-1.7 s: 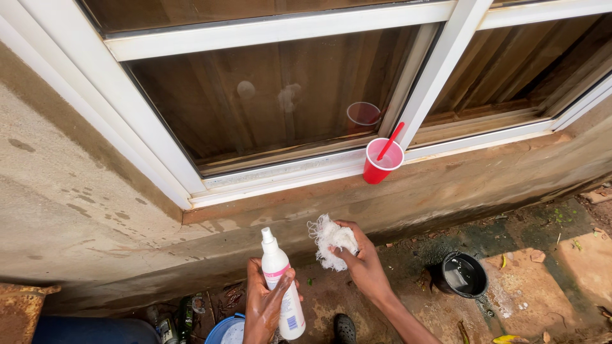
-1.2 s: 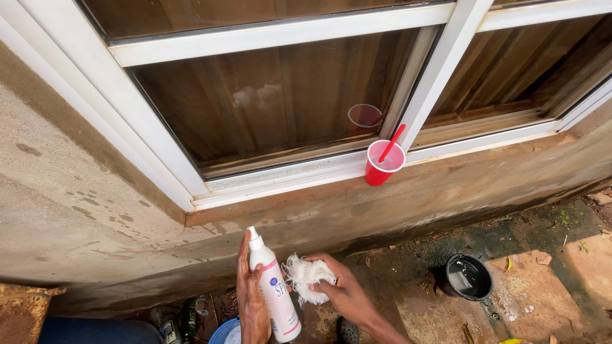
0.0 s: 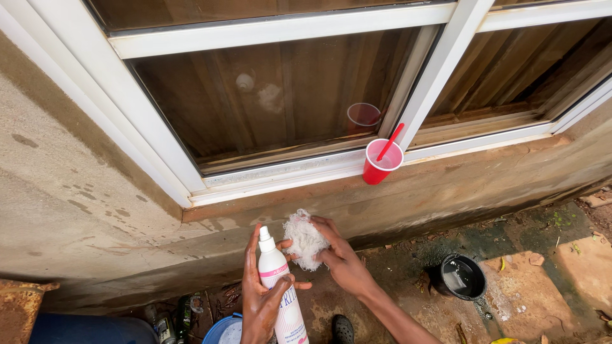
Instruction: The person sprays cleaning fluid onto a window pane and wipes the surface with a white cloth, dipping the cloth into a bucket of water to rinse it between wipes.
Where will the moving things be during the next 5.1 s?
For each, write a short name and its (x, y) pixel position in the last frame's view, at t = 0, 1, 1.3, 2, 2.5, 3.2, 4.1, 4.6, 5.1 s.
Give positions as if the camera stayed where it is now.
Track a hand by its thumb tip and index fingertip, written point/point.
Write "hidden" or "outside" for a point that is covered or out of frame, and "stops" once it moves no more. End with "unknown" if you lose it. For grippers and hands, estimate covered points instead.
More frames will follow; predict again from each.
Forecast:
white spray bottle with pink stripes: (282, 294) (123, 67) hidden hidden hidden hidden hidden hidden hidden
frayed white mesh scrubbing cloth: (305, 240) (370, 9) hidden hidden hidden hidden hidden hidden hidden
left hand: (292, 276)/(257, 223) (160, 43)/outside unknown
right hand: (315, 259)/(305, 219) (364, 28)/outside unknown

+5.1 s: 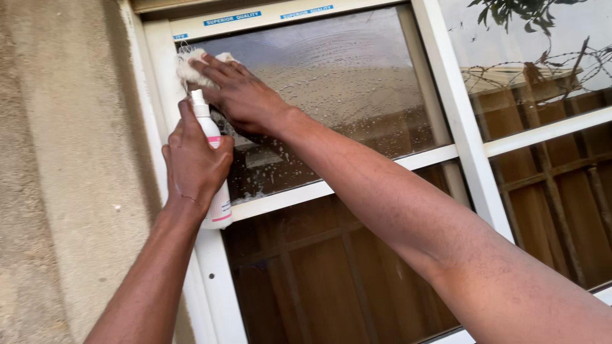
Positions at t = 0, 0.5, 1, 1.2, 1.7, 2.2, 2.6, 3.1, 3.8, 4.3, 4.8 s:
white spray bottle with pink stripes: (210, 162) (216, 171) (233, 182) (236, 182) (196, 218) (175, 232) (217, 213) (224, 166) (200, 186) (202, 209) (210, 214)
frayed white mesh scrubbing cloth: (199, 69) (378, 36) (386, 53) (372, 34) (255, 64) (190, 128) (351, 117) (378, 51) (233, 168) (285, 156) (389, 133)
left hand: (226, 137)/(187, 99) (226, 148)/(203, 118) (247, 158)/(226, 127) (245, 157)/(224, 123) (208, 190)/(172, 140) (188, 201)/(143, 141) (225, 190)/(201, 135) (232, 141)/(210, 87) (212, 159)/(185, 108) (215, 185)/(201, 132) (223, 191)/(205, 141)
right hand: (220, 100)/(198, 84) (358, 62)/(371, 28) (356, 80)/(381, 47) (342, 55)/(370, 20) (230, 97)/(243, 58) (198, 160)/(173, 135) (352, 147)/(338, 122) (368, 74)/(376, 45) (247, 176)/(216, 163) (314, 166)/(285, 155) (370, 159)/(390, 123)

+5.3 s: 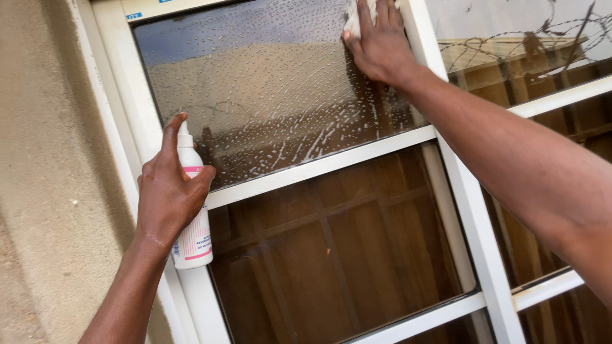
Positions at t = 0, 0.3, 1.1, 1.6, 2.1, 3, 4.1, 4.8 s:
white spray bottle with pink stripes: (191, 199) (162, 191) (165, 220) (228, 201) (237, 150) (171, 168) (210, 188) (180, 264)
frayed white mesh scrubbing cloth: (359, 17) (301, 19) (189, 161) (374, 82) (385, 54) (181, 23) (345, 101) (226, 156)
left hand: (204, 172)/(180, 114) (173, 160)/(135, 99) (179, 187)/(131, 126) (239, 171)/(204, 116) (246, 122)/(219, 71) (180, 136)/(135, 79) (217, 160)/(188, 106) (192, 229)/(156, 176)
right hand: (345, 34)/outside (292, 22)/(309, 15) (220, 189)/(171, 164) (378, 119)/(366, 86) (361, 86)/(385, 49) (199, 50)/(173, 20) (350, 126)/(347, 99) (257, 171)/(226, 158)

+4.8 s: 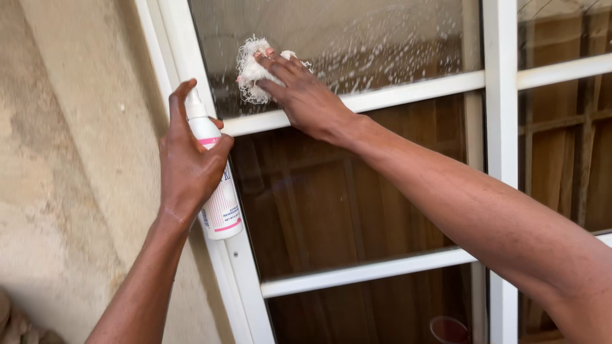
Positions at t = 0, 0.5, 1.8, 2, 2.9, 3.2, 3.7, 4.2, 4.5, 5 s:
white spray bottle with pink stripes: (212, 167) outside outside outside outside outside outside outside outside outside
frayed white mesh scrubbing cloth: (260, 71) (345, 313) outside outside outside outside hidden hidden hidden hidden
left hand: (225, 139)/(194, 81) outside/(258, 309) outside outside outside outside outside outside outside outside
right hand: (288, 93)/(259, 74) (362, 308)/(347, 282) outside outside outside outside outside outside outside outside

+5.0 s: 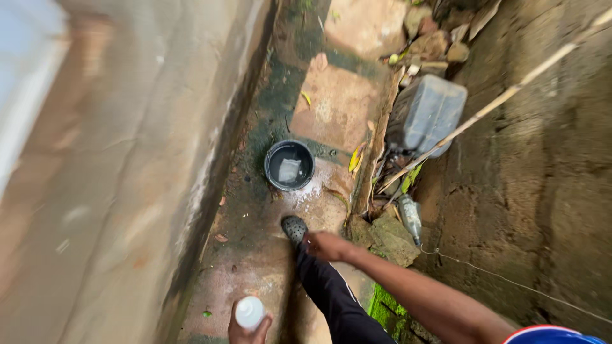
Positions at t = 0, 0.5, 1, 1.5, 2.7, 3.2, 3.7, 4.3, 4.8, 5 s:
white spray bottle with pink stripes: (250, 313) (271, 176) (280, 168) (279, 166) (292, 147) (293, 151) (289, 146) (288, 140) (285, 147) (283, 148)
smooth white wiping cloth: (289, 170) (289, 170) (293, 158) (290, 146) (305, 154) (298, 155) (299, 151) (303, 154) (302, 147) (306, 146)
left hand: (270, 307)/(256, 290) (281, 181)/(274, 173) (288, 172)/(283, 166) (289, 170)/(283, 164) (299, 152)/(300, 146) (299, 156)/(300, 151) (302, 150)/(296, 141) (300, 146)/(296, 136) (296, 151)/(291, 147) (295, 152)/(289, 148)
right hand: (309, 251)/(305, 243) (293, 157)/(293, 143) (294, 159)/(292, 154) (295, 152)/(289, 140) (311, 141)/(307, 146) (308, 143)/(304, 150) (304, 136)/(300, 137) (301, 137)/(295, 135) (301, 129)/(300, 143) (303, 131)/(304, 144)

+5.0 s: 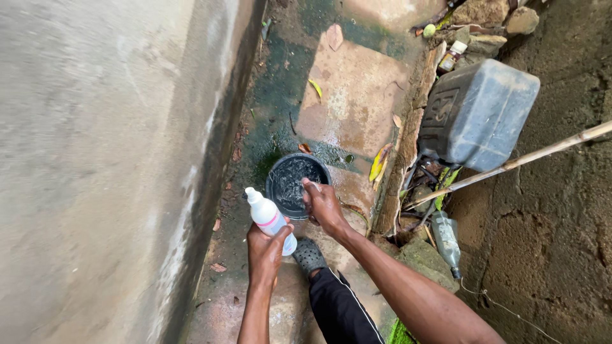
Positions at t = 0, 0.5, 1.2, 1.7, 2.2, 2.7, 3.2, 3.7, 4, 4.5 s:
white spray bottle with pink stripes: (271, 222) (266, 234) (204, 341) outside outside outside outside outside stops
smooth white wiping cloth: (313, 189) (310, 197) outside outside outside outside outside outside outside outside
left hand: (291, 227)/(283, 217) (282, 242)/(271, 229) outside outside outside outside outside outside outside outside
right hand: (306, 180)/(308, 201) (306, 190)/(314, 204) outside outside outside outside outside outside outside outside

